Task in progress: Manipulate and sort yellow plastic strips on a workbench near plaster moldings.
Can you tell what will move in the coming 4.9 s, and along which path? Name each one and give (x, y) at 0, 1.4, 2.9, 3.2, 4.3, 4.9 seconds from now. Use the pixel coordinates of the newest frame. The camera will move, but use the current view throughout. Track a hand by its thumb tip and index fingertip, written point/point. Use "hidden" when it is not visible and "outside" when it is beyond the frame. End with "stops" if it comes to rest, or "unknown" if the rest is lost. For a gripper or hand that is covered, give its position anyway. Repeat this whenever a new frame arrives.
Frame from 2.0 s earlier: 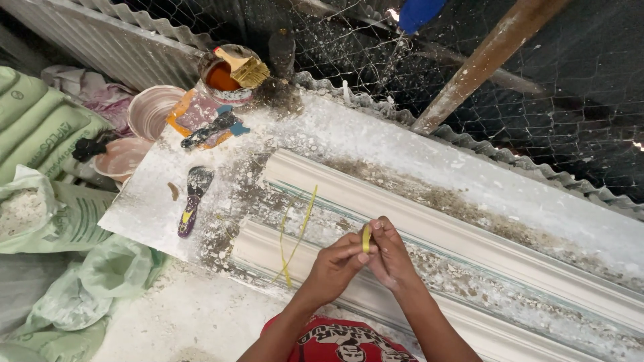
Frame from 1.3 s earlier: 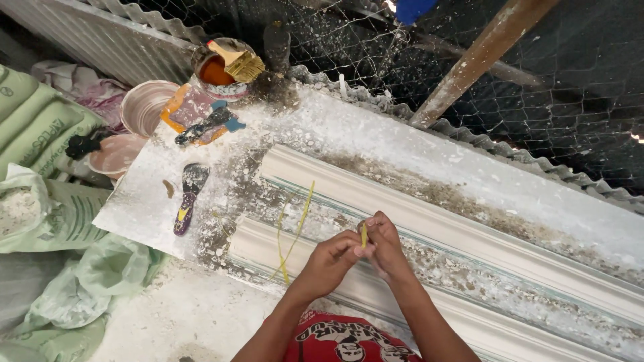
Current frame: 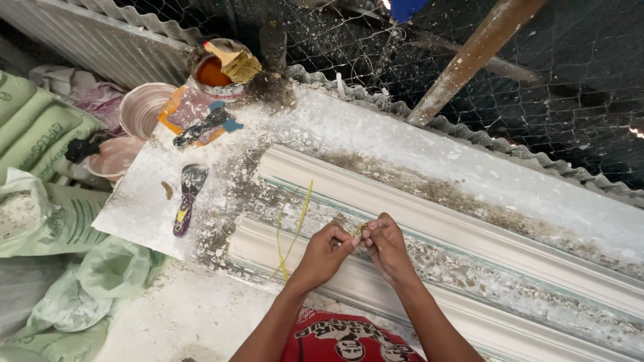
yellow plastic strip: (298, 228) (298, 228) (359, 212) (347, 252) (352, 223) (340, 240)
left hand: (355, 243)/(350, 243) (355, 244)/(352, 243) (341, 253)/(348, 247) (334, 259)/(349, 249) (336, 229)/(329, 208) (324, 234)/(330, 233)
right hand: (374, 221)/(379, 225) (370, 229)/(376, 232) (365, 209)/(355, 204) (373, 203)/(366, 208) (353, 216)/(345, 227) (350, 246)/(345, 251)

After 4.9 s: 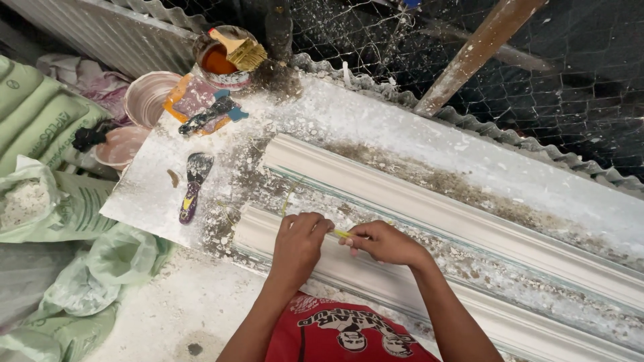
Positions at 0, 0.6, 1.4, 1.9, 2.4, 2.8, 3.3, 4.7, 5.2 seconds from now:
yellow plastic strip: (341, 234) (344, 222) (346, 216) (345, 224) (344, 231) (343, 237) (345, 234) (336, 226) hidden
left hand: (326, 227)/(332, 227) (338, 227)/(342, 229) (349, 245)/(351, 233) (356, 264)/(366, 262) (349, 244)/(357, 240) (341, 230)/(344, 231) (342, 230)/(346, 227) (335, 229)/(341, 230) (341, 228)/(346, 226)
right hand: (352, 240)/(347, 245) (335, 225)/(327, 234) (346, 231)/(339, 237) (359, 267)/(375, 270) (348, 241)/(350, 246) (348, 233)/(348, 230) (347, 233)/(351, 227) (339, 229)/(337, 225) (344, 227)/(342, 224)

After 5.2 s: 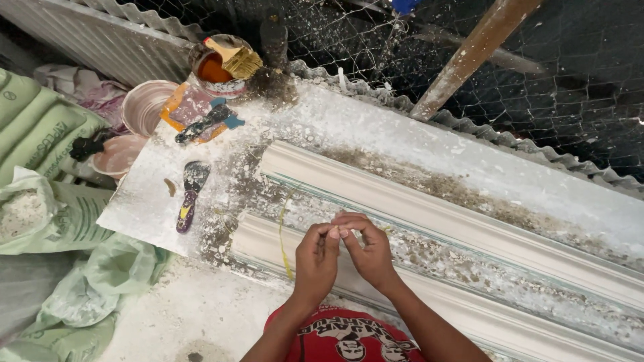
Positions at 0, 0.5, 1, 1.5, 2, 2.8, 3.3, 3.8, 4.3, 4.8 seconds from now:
yellow plastic strip: hidden hidden hidden (347, 212) (345, 215) (336, 220) (322, 233) (349, 230) (333, 240) (343, 230)
left hand: (337, 234)/(343, 232) (338, 223)/(341, 228) (338, 226)/(343, 221) (341, 223)/(344, 217) (338, 221)/(340, 233) (313, 226)/(323, 230) (311, 215)/(313, 210) (342, 248)/(354, 254) (328, 226)/(323, 230) (320, 237)/(332, 248)
right hand: (340, 233)/(339, 230) (343, 228)/(343, 224) (348, 218)/(345, 219) (361, 207)/(358, 193) (359, 212)/(357, 222) (361, 210)/(360, 212) (336, 247)/(345, 242) (360, 217)/(364, 216) (341, 239)/(348, 235) (365, 219)/(369, 219)

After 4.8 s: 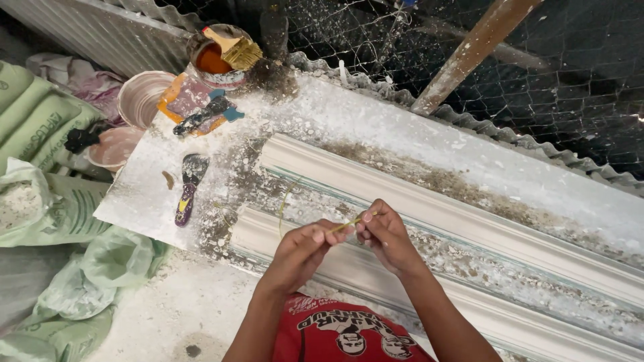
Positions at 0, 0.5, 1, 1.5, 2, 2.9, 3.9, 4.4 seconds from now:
yellow plastic strip: (345, 225) (348, 226) (352, 236) (370, 231) hidden hidden hidden hidden
yellow plastic strip: (281, 217) (281, 217) (281, 217) (288, 197) (296, 205) (327, 236) (322, 222) (331, 253)
left hand: (322, 232)/(333, 243) (342, 237)/(335, 239) (323, 220)/(320, 213) (294, 215)/(293, 211) (300, 226)/(305, 218) (332, 236)/(343, 236) (333, 226)/(342, 221) (327, 237)/(331, 214)
right hand: (367, 215)/(371, 215) (364, 215)/(368, 215) (359, 230)/(360, 227) (386, 230)/(385, 229) (356, 226)/(348, 216) (354, 200)/(345, 206) (338, 208)/(322, 205) (336, 234)/(335, 245)

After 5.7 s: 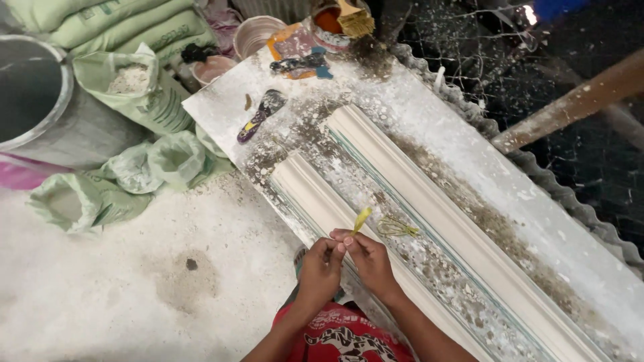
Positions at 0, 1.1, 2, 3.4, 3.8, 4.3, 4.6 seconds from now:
yellow plastic strip: (359, 221) (204, 290) hidden (287, 265) (287, 280) (288, 278) (294, 272)
left hand: (343, 247)/(343, 251) (234, 307)/(232, 307) (194, 281)/(204, 280) (283, 277)/(287, 267) (284, 290)/(291, 287) (285, 283)/(289, 281) (291, 284)/(297, 277)
right hand: (347, 242)/(336, 236) (254, 288)/(270, 291) (208, 277)/(215, 272) (293, 269)/(299, 269) (292, 278)/(289, 272) (293, 292)/(284, 276) (301, 283)/(298, 279)

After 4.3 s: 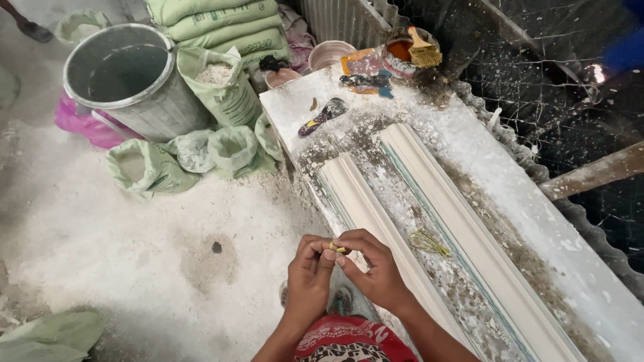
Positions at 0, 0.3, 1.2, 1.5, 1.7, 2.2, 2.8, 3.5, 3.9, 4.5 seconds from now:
yellow plastic strip: (338, 248) (345, 244) (359, 251) (358, 251) (357, 251) (366, 241) (361, 250) (350, 245) (361, 254) (355, 248)
left hand: (334, 253)/(337, 252) (342, 252)/(346, 250) (360, 259)/(359, 262) (358, 256)/(363, 247) (365, 263)/(362, 243) (350, 254)/(354, 259) (357, 259)/(365, 253) (342, 243)/(352, 241) (343, 269)/(354, 275) (344, 239)/(345, 242)
right hand: (339, 263)/(335, 245) (347, 256)/(347, 252) (362, 255)/(365, 249) (365, 256)/(366, 251) (378, 243)/(380, 238) (359, 249)/(356, 244) (372, 244)/(360, 237) (366, 257)/(378, 256) (385, 242)/(390, 248) (364, 257)/(373, 263)

